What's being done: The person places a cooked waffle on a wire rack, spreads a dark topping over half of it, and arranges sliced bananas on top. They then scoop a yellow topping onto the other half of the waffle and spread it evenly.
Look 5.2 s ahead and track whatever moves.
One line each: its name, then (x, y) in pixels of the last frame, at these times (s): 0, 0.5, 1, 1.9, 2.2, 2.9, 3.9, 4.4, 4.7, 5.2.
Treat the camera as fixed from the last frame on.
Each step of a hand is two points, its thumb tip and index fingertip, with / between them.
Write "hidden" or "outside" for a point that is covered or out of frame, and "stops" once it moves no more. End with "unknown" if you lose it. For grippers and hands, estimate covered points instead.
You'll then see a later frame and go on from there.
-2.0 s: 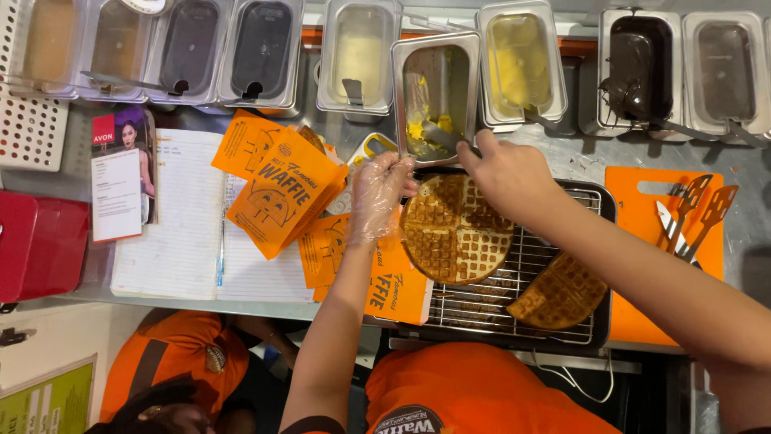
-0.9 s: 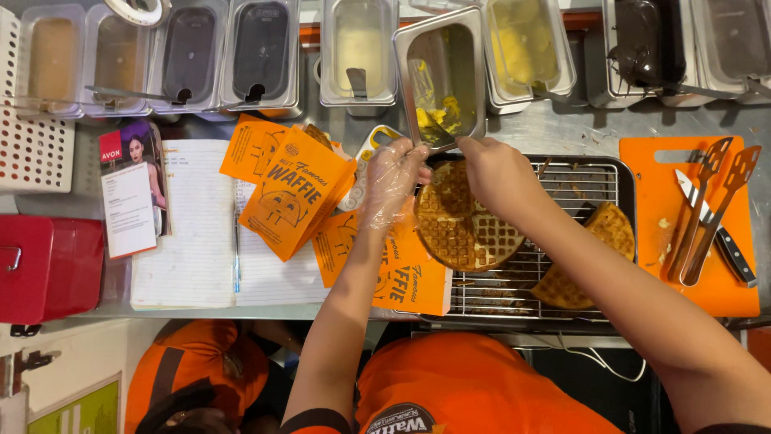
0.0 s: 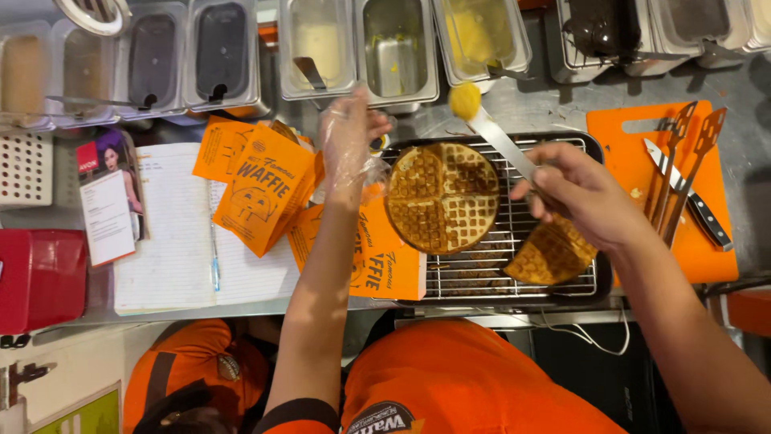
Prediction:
metal spreading spatula: (508, 149) (523, 186) (553, 201) (525, 288) (511, 279) (525, 264) (504, 283) (502, 299) (479, 297) (476, 302)
round waffle: (442, 198) (442, 198) (446, 202) (440, 231) (445, 229) stops
left hand: (358, 86)/(370, 104) (441, 167)/(430, 135) (453, 172)/(448, 143) (509, 200)/(500, 195) (489, 212)/(505, 182) (488, 211)/(505, 183) (479, 210)/(495, 183) stops
right hand: (539, 174)/(526, 163) (562, 215)/(546, 193) (585, 222)/(578, 202) (542, 321)/(547, 299) (522, 320)/(525, 289) (539, 312)/(539, 279) (514, 317)/(516, 284) (518, 334)/(517, 301) (499, 333)/(495, 298) (502, 346)/(497, 310)

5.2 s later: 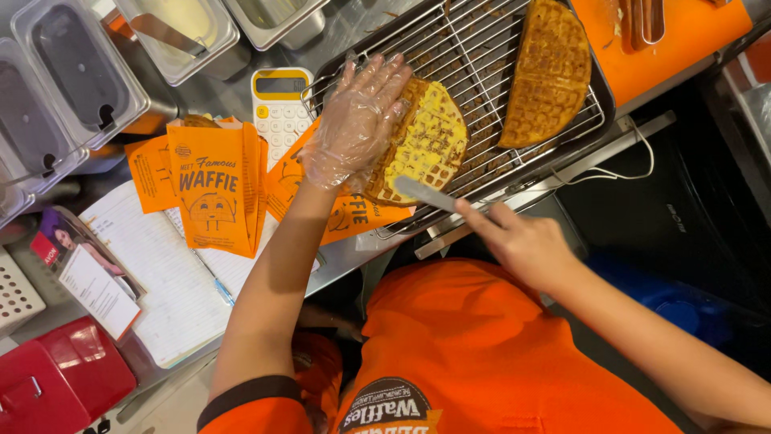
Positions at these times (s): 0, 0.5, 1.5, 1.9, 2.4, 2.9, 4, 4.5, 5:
open steel pan of yellow spread: (277, 12) (277, 12) (277, 12) (277, 12) (277, 12) outside outside outside outside
metal spreading spatula: (446, 203) (459, 160) (480, 196) (449, 189) (365, 18) (266, 3) (329, 19) (472, 202) (462, 221)
left hand: (399, 104)/(407, 68) (400, 101)/(406, 66) (402, 100)/(407, 64) (395, 97)/(399, 60) (267, 66)/(282, 66) (264, 63)/(270, 61) (259, 56)/(270, 54) (259, 50)/(269, 56) (389, 118)/(387, 77)
right hand: (493, 233)/(467, 201) (497, 198)/(473, 164) (503, 241)/(492, 204) (485, 237)/(465, 202) (441, 54)/(401, 20) outside (369, 14)/(355, 31) (515, 228)/(486, 204) (496, 249)/(476, 222)

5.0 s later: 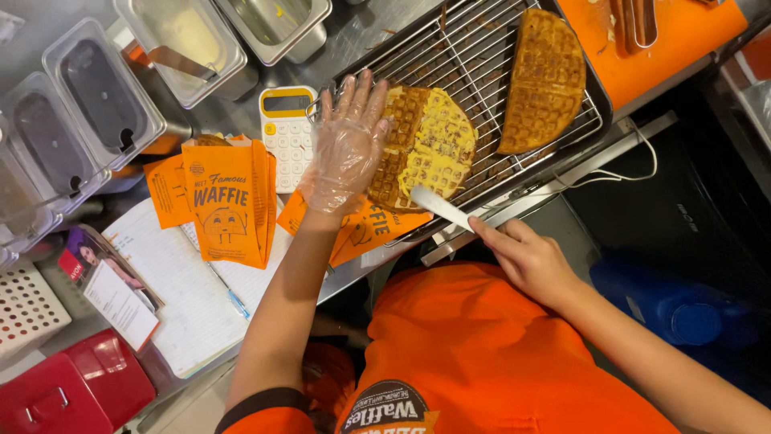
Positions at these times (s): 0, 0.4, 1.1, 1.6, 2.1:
metal spreading spatula: (460, 218) (450, 218) (496, 155) (523, 162) (511, 146)
left hand: (385, 119)/(381, 80) (387, 118)/(384, 81) (388, 114)/(386, 78) (391, 120)/(345, 96) (387, 122)/(344, 106)
right hand: (494, 245)/(473, 218) (489, 250)/(466, 221) (518, 201)/(509, 167) (551, 204)/(535, 169) (556, 174)/(528, 142)

